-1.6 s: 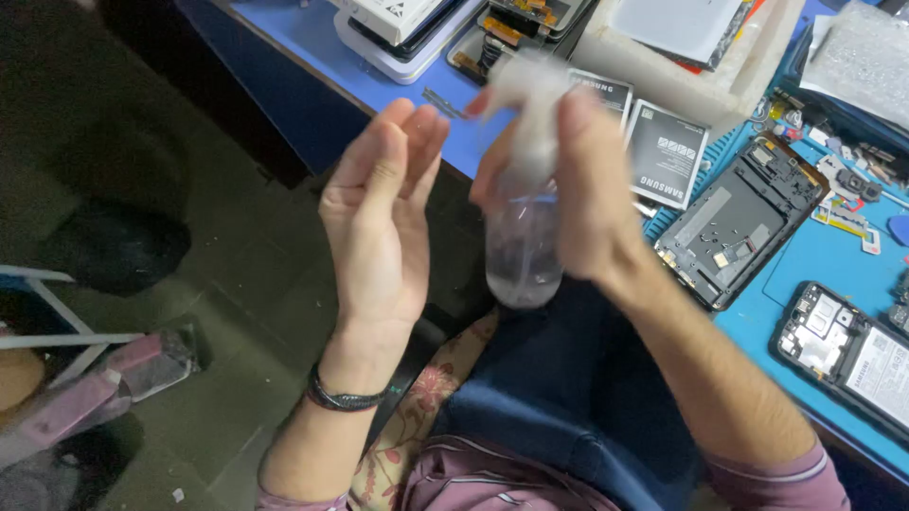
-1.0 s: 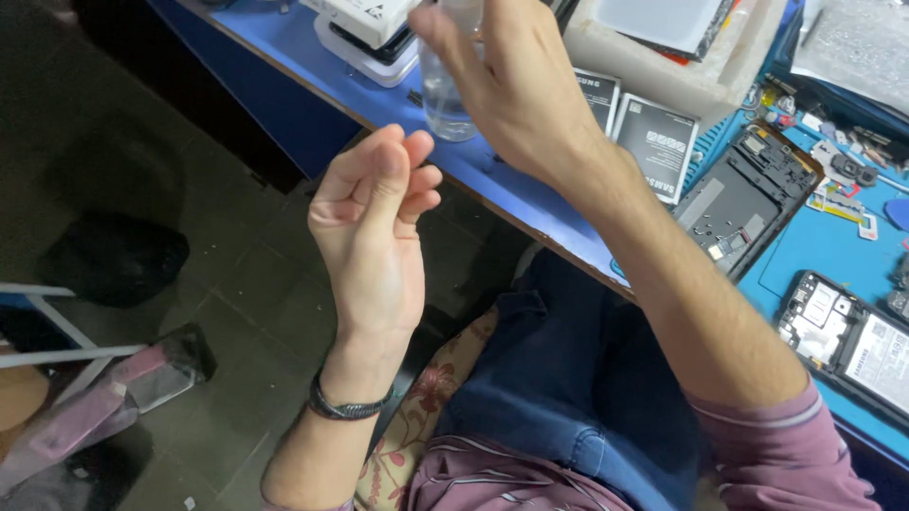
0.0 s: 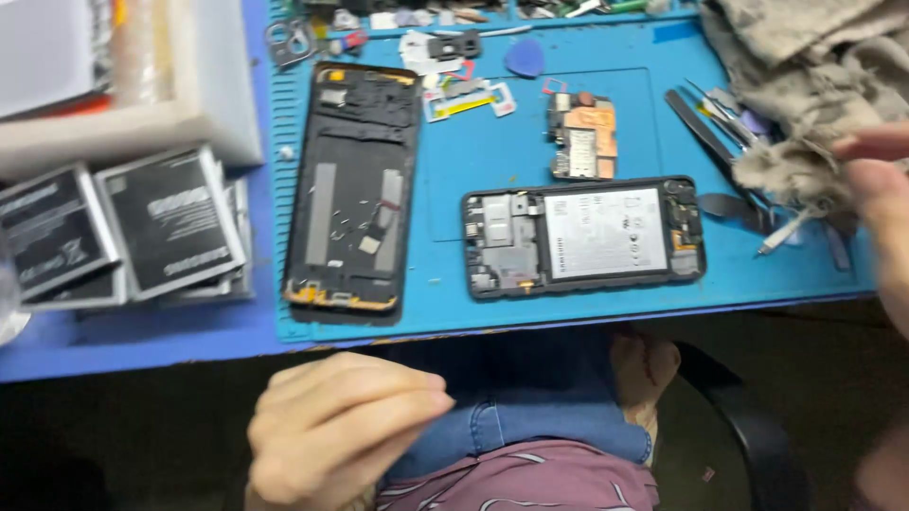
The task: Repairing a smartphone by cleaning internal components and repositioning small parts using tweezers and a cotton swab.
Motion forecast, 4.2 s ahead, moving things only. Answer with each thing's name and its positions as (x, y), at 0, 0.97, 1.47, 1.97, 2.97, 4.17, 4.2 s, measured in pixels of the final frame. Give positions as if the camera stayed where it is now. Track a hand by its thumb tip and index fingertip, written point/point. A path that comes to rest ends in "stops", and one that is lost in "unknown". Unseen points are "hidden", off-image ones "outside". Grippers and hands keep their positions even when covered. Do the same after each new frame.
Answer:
black metal tweezers: (706, 139) (801, 195) (820, 214) (849, 245) (661, 282) (772, 202) (772, 201)
small white cotton wad: hidden hidden hidden hidden (612, 271) (726, 191) (728, 191)
left hand: (432, 413)/(444, 399) (565, 321)/(597, 305) (560, 306)/(587, 288) (610, 308)/(603, 299) (624, 254)/(625, 232) (628, 211)/(674, 80) (623, 209)/(678, 75)
right hand: (858, 163)/(841, 147) (803, 196)/(820, 211) unknown

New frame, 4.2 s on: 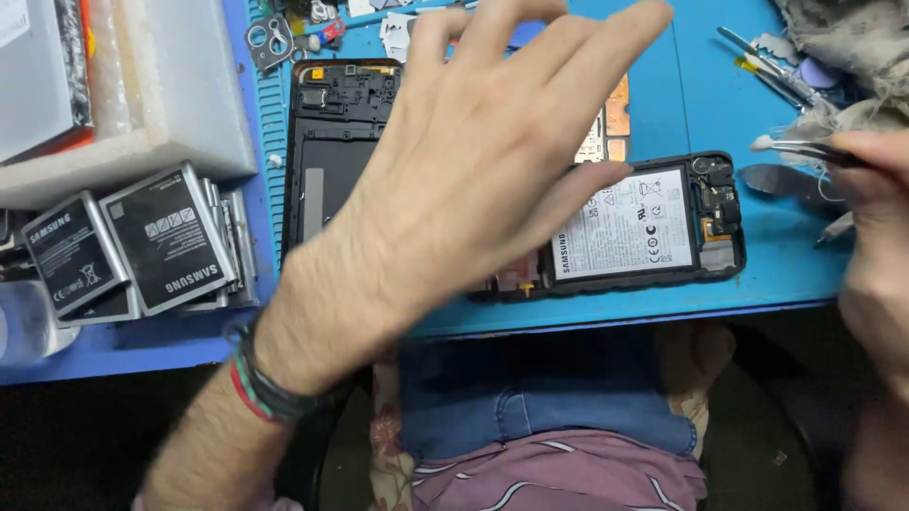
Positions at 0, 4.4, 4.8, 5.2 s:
black metal tweezers: (821, 152) (691, 217) (699, 235) (706, 231)
small white cotton wad: (761, 143) (638, 226) (645, 247) (651, 245)
phone motherboard with copper shielding: (611, 125) (626, 223) stops
left hand: (609, 183)/(642, 15) (636, 295)/(574, 166) (635, 295)/(573, 168) (631, 289)/(574, 170)
right hand: (868, 170)/(843, 140) (736, 267)/(713, 199) (756, 251)/(707, 211) (784, 252)/(711, 208)

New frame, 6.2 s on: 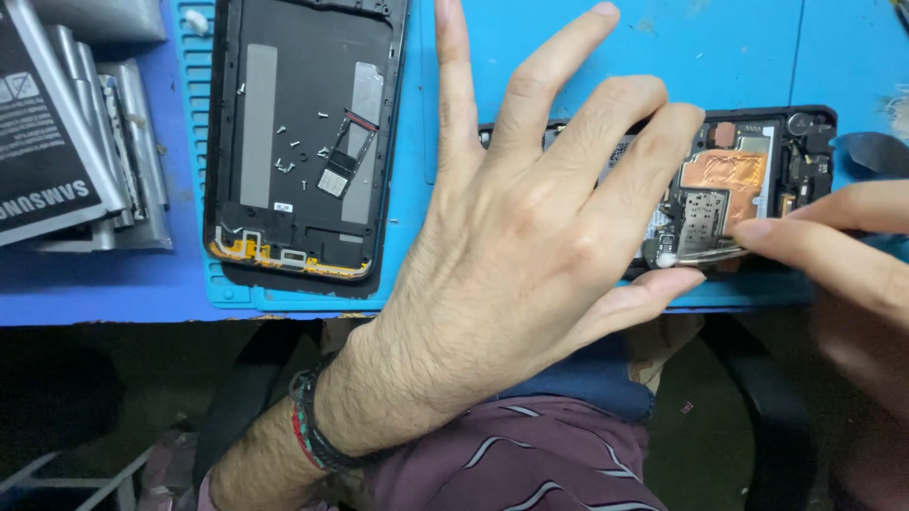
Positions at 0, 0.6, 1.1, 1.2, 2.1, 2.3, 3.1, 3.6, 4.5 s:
black metal tweezers: (736, 251) (731, 227) (717, 234) (754, 218) (735, 226) (725, 243) (813, 243) (768, 248) (793, 240)
small white cotton wad: (665, 260) (660, 233) (647, 237) (682, 218) (664, 234) (661, 255) (738, 246) (700, 251) (722, 240)
right hand: (821, 284)/(760, 216) (821, 275)/(752, 211) (816, 267)/(742, 212) (827, 235)/(789, 184) (823, 281)/(751, 208) (828, 276)/(748, 219) (852, 313)/(806, 236) (845, 285)/(797, 223) (834, 307)/(807, 221)

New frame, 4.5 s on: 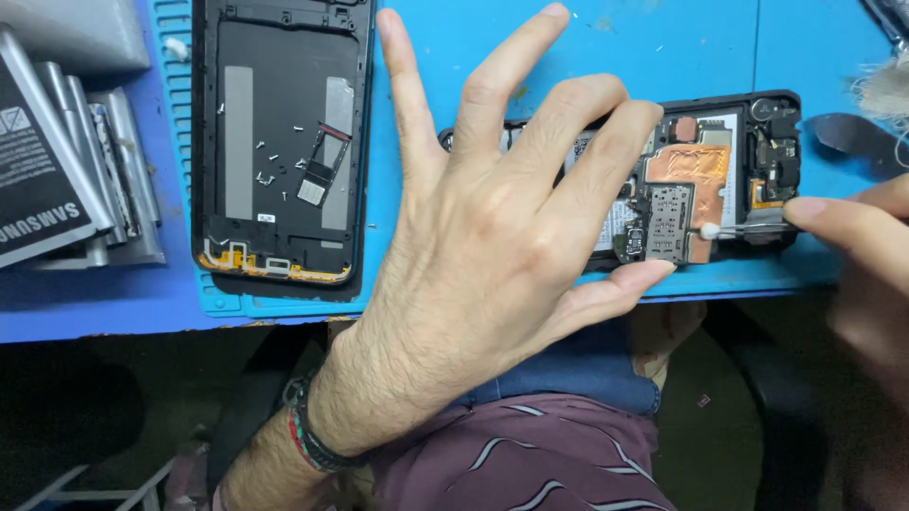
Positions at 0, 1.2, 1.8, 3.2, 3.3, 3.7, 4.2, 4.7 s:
black metal tweezers: (778, 227) (805, 241) (851, 178) (779, 125) (777, 127) (786, 125) (783, 120) (769, 114)
small white cotton wad: (709, 231) (731, 247) (767, 178) (703, 129) (704, 132) (708, 129) (707, 128) (697, 123)
phone motherboard with copper shielding: (672, 190) (682, 190) (710, 195) (676, 186) (673, 186) (677, 188) stops
left hand: (666, 265)/(638, 117) (671, 267)/(647, 115) (683, 273)/(689, 125) (671, 267)/(645, 117) (667, 269)/(642, 117) (669, 269)/(642, 118) (672, 274)/(647, 121) (675, 275)/(653, 121)
right hand: (823, 293)/(791, 208) (880, 304)/(810, 217) outside/(875, 158) (881, 146)/(808, 94) (878, 152)/(806, 97) (875, 166)/(820, 92) (877, 151)/(817, 82) (856, 117)/(792, 100)

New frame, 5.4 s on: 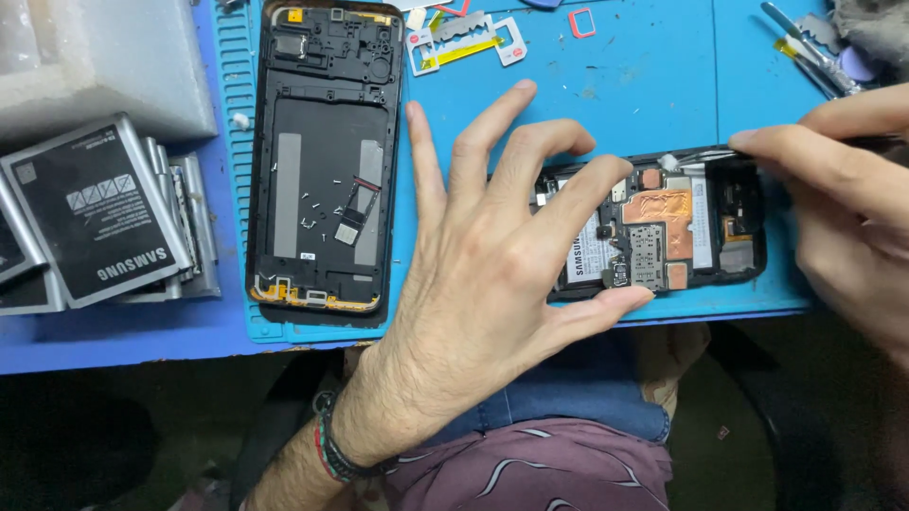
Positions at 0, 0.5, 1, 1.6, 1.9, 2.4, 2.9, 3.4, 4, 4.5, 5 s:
black metal tweezers: (729, 153) (763, 151) (758, 162) (810, 123) (831, 110) (826, 112) (797, 161) (743, 249) (728, 248) (723, 254) (738, 253)
small white cotton wad: (668, 162) (698, 157) (694, 171) (739, 129) (757, 113) (753, 114) (726, 166) (682, 260) (669, 259) (665, 265) (678, 267)
phone motherboard with copper shielding: (648, 227) (647, 231) (648, 230) (649, 230) (631, 207) (637, 254) (624, 260) (611, 243) stops
left hand: (645, 298)/(615, 175) (645, 297)/(617, 173) (646, 295)/(614, 177) (646, 298)/(617, 171) (610, 264)/(631, 161) (596, 253)/(677, 211) (570, 328)/(657, 220) (622, 319)/(624, 176) (628, 319)/(618, 170) stops
right hand: (820, 167)/(762, 133) (833, 162)/(790, 126) (836, 179)/(782, 131) (868, 142)/(837, 99) (888, 122)/(859, 92) (883, 124)/(853, 97) (838, 214)/(808, 144) (807, 285)/(763, 220) (808, 280)/(742, 218) (806, 279)/(738, 221) (810, 300)/(741, 223)

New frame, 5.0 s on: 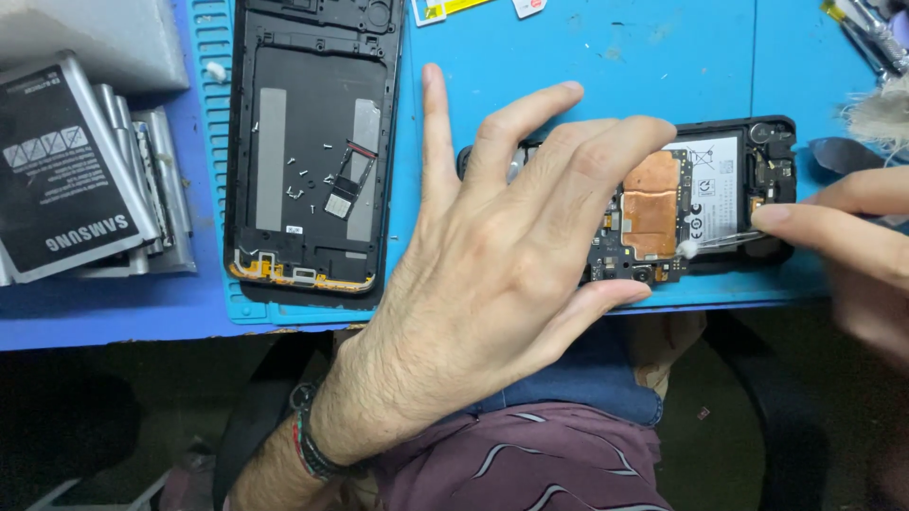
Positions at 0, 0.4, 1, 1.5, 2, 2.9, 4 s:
black metal tweezers: (753, 236) (747, 215) (740, 243) (740, 252) (734, 248) (735, 259) (742, 201)
small white cotton wad: (687, 248) (685, 226) (678, 254) (680, 266) (672, 262) (678, 278) (680, 214)
right hand: (823, 287)/(760, 204) (821, 267)/(765, 191) (823, 285)/(755, 216) (830, 267)/(741, 227) (820, 278)/(742, 221) (827, 267)/(740, 221) (824, 210)/(758, 162)

